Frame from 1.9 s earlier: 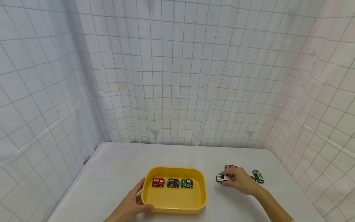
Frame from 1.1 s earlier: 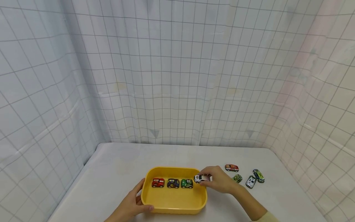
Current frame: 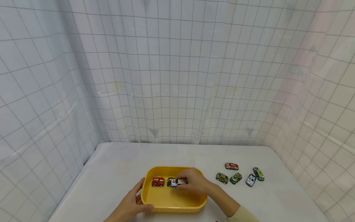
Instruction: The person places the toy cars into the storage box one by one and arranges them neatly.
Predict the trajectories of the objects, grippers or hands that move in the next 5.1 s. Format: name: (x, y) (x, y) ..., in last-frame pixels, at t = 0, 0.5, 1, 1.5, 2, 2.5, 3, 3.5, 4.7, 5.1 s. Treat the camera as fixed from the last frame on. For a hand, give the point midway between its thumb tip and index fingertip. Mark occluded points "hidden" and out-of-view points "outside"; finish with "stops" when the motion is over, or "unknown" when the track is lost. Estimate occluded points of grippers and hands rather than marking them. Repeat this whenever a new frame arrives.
white and pink toy car: (178, 183) (172, 185) (163, 188) (157, 191) stops
right hand: (169, 184) (162, 187) (154, 190) (148, 191) (147, 192) (149, 190) (154, 188) (160, 185) (186, 176) (198, 174)

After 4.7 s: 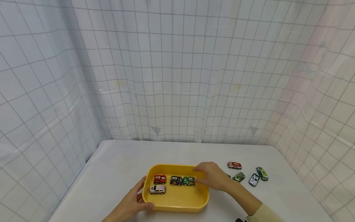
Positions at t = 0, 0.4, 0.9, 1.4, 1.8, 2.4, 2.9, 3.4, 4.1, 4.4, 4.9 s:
lime green and blue toy car: (262, 173) (262, 173) (262, 173) (262, 173) (262, 173) (262, 173) (262, 174) (263, 174) (264, 174) (260, 169) (249, 164)
right hand: (188, 176) (201, 173) (207, 173) (219, 171) (231, 169) (246, 168) (255, 173) (256, 173) (260, 174) (256, 170) (244, 166)

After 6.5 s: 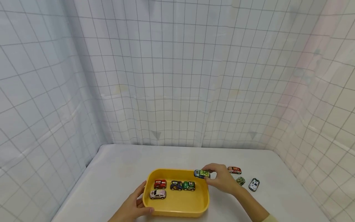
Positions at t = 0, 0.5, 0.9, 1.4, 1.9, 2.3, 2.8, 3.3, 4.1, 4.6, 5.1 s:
lime green and blue toy car: (202, 174) (187, 182) (180, 187) (177, 192) stops
right hand: (197, 174) (182, 182) (174, 189) (171, 192) (170, 195) (170, 194) (172, 190) (181, 184) (201, 180) (213, 178) (229, 176)

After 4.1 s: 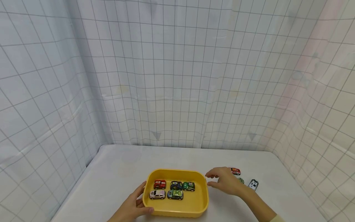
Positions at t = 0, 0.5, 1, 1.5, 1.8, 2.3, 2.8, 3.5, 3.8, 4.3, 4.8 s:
white and black toy police car: (253, 184) (253, 184) (253, 184) (253, 184) (255, 184) (255, 183) (255, 181) (247, 178) (243, 177) (227, 178) (211, 179)
right hand: (200, 180) (212, 178) (228, 177) (240, 179) (245, 183) (245, 183) (246, 183) (238, 179) (233, 178) (218, 177) (201, 180)

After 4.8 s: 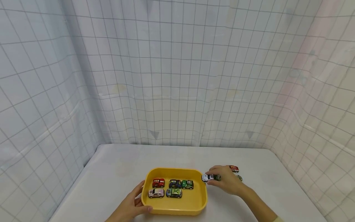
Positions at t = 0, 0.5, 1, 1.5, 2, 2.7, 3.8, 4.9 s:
white and black toy police car: (210, 178) (194, 182) (192, 186) (189, 190) stops
right hand: (200, 178) (185, 183) (182, 186) (180, 192) (180, 194) (178, 191) (197, 179) (228, 180)

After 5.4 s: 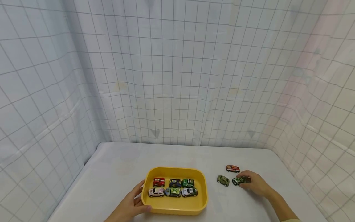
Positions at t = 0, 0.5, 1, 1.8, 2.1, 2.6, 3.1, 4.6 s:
green camouflage toy car: (240, 181) (240, 178) (233, 172) (210, 173) (200, 177) (191, 178) (186, 181) (157, 199)
right hand: (231, 181) (233, 179) (225, 173) (202, 175) (192, 178) (184, 180) (178, 183) (149, 200)

